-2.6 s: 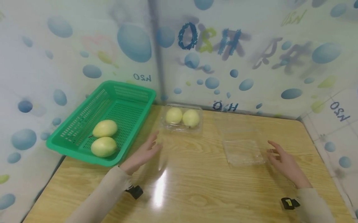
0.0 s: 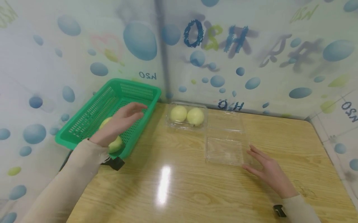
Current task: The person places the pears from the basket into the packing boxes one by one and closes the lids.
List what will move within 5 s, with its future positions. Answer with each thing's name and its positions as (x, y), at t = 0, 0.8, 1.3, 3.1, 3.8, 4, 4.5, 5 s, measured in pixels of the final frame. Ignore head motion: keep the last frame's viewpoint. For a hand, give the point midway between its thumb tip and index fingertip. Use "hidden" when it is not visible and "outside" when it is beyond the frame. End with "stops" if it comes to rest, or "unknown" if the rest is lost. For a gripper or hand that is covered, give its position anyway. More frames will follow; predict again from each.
yellow pear: (109, 125) (109, 125) (109, 125) (113, 125) (121, 113) (125, 108) (142, 104) (166, 110)
left hand: (142, 111) (124, 101) (123, 107) (117, 119) (125, 111) (129, 108) (145, 105) (164, 110)

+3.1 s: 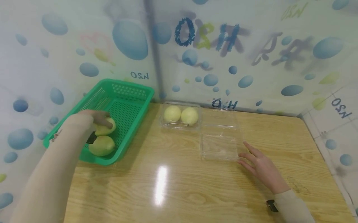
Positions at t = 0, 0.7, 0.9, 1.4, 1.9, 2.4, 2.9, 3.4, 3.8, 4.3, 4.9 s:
yellow pear: (105, 126) (112, 114) (116, 110) (133, 105) (157, 110) (179, 122) (205, 133) (212, 144) stops
left hand: (109, 120) (117, 112) (121, 109) (136, 106) (156, 111) (179, 124) (204, 139) (211, 151) (211, 155) (208, 154) (212, 154)

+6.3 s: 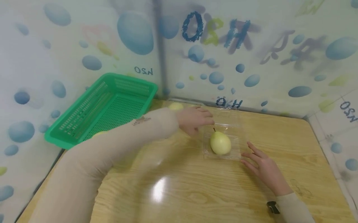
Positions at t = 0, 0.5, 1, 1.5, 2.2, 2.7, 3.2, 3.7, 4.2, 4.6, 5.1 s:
yellow pear: (103, 138) (103, 138) (103, 138) (103, 138) (103, 141) (104, 141) (111, 120) (122, 95) (141, 84) (162, 88) (196, 96)
left hand: (202, 127) (171, 113) (152, 104) (128, 109) (111, 140) (109, 143) (116, 122) (125, 100) (140, 91) (160, 94) (194, 105)

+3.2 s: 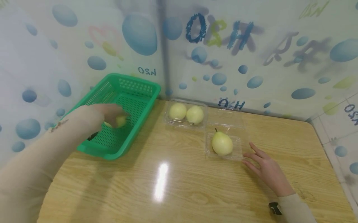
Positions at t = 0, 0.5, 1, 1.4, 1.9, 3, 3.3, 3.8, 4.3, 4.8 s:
yellow pear: (115, 120) (126, 95) (144, 85) (165, 89) (199, 97) (245, 139) (242, 140) (239, 141) stops
left hand: (119, 122) (128, 100) (143, 91) (163, 94) (197, 105) (246, 144) (242, 143) (240, 146) (237, 148) (213, 118)

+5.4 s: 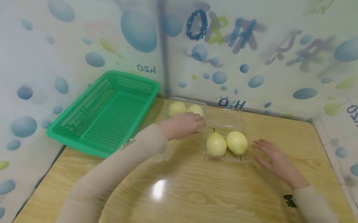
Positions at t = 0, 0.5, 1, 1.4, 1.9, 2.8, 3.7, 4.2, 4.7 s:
clear plastic clamshell box: (225, 137) (225, 137) (227, 137) (229, 136) (234, 134) (235, 145) (234, 148) stops
left hand: (199, 129) (203, 146) (207, 149) (210, 148) (212, 149) (213, 122) (215, 140) (212, 142) (208, 148)
right hand: (250, 152) (250, 131) (245, 120) (245, 122) (251, 124) (259, 134) (256, 150) (250, 165) (251, 164)

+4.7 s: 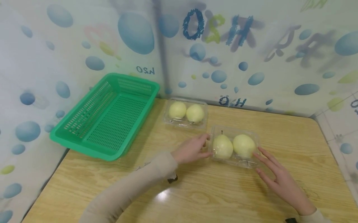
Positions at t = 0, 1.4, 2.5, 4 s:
left hand: (209, 148) (209, 154) (209, 154) (193, 147)
right hand: (253, 163) (257, 163) (257, 164) (260, 160)

